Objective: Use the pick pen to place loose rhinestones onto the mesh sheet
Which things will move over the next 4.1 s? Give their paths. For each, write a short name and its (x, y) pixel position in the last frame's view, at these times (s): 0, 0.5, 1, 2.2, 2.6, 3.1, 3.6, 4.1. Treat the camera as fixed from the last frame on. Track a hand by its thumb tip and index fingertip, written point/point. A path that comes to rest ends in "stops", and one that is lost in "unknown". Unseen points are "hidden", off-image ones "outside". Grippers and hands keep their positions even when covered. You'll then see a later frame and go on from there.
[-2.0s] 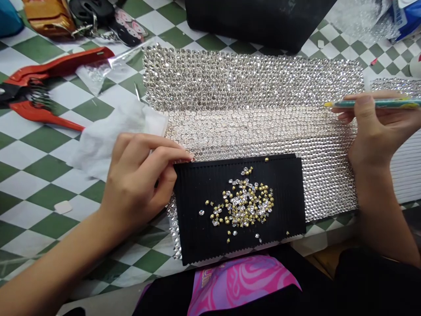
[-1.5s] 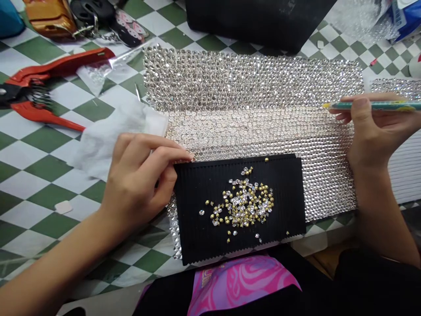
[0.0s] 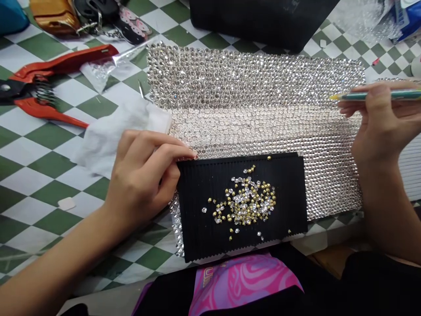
green pick pen with yellow tip: (395, 95) (389, 108) hidden (388, 100) (389, 102) (335, 193) (382, 159) (388, 100)
right hand: (369, 88)/(392, 99) (348, 100)/(350, 112) unknown

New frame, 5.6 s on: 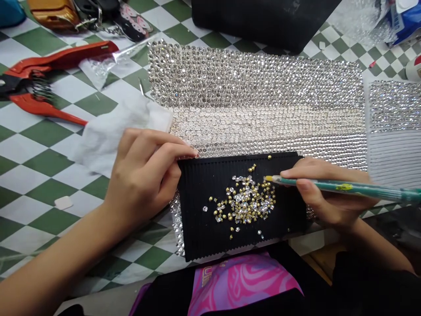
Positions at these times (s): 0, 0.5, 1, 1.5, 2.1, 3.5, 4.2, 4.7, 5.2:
green pick pen with yellow tip: (345, 188) (384, 106) (388, 111) (323, 189) (379, 99) (378, 141) (371, 100) (331, 182) hidden
right hand: (293, 178)/(283, 179) (346, 99)/(338, 104) (345, 110)/(338, 112) (273, 182)/(264, 188) (345, 91)/(348, 103) (327, 127)/(326, 131) (336, 92)/(336, 104) (277, 177)/(267, 182) unknown

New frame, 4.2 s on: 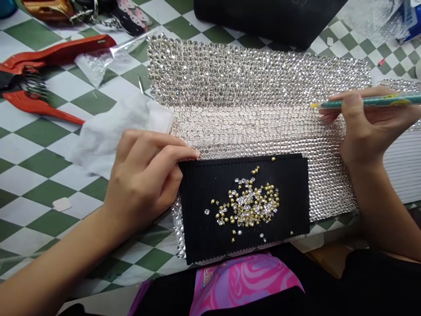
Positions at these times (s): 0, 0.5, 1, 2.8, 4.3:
green pick pen with yellow tip: (382, 101) (340, 188) hidden (396, 115) (378, 149)
right hand: (344, 92)/(344, 104) (282, 181)/(272, 185) unknown

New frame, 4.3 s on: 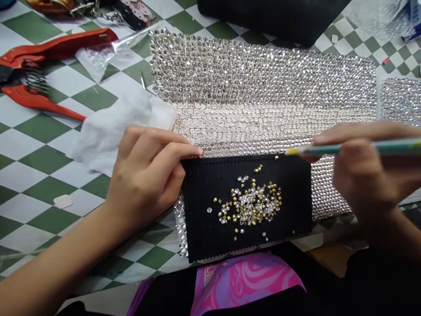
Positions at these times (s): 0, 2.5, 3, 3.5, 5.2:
green pick pen with yellow tip: (388, 147) (386, 121) (373, 90) (380, 98) hidden
right hand: (328, 139)/(318, 144) (337, 112)/(328, 121) (342, 86)/(344, 96) (348, 89)/(346, 105) unknown

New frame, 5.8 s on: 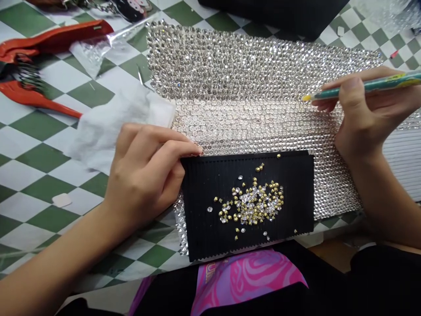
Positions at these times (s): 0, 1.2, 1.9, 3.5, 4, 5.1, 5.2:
green pick pen with yellow tip: (382, 83) (378, 80) (376, 84) (316, 186) (380, 83) (363, 150) (347, 159)
right hand: (342, 80)/(349, 88) (337, 77)/(332, 90) (335, 82)/(335, 95) (257, 182)/(250, 178) (342, 81)/(327, 99) (296, 152)/(289, 166) (285, 164)/(279, 168)

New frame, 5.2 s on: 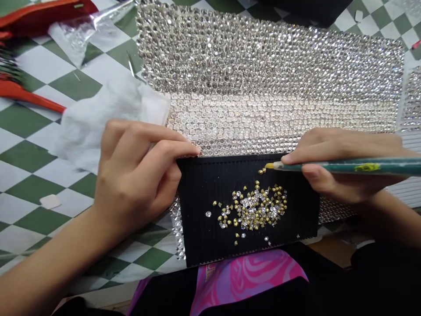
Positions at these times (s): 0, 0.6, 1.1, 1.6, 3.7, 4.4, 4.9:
green pick pen with yellow tip: (367, 167) (370, 162) (403, 90) (390, 83) (397, 138) (357, 182) (398, 128)
right hand: (292, 168)/(285, 173) (295, 163)/(289, 173) (376, 80)/(343, 97) (335, 80)/(326, 88) (307, 164)/(289, 140) (293, 188)/(289, 198) (347, 123)/(331, 136)

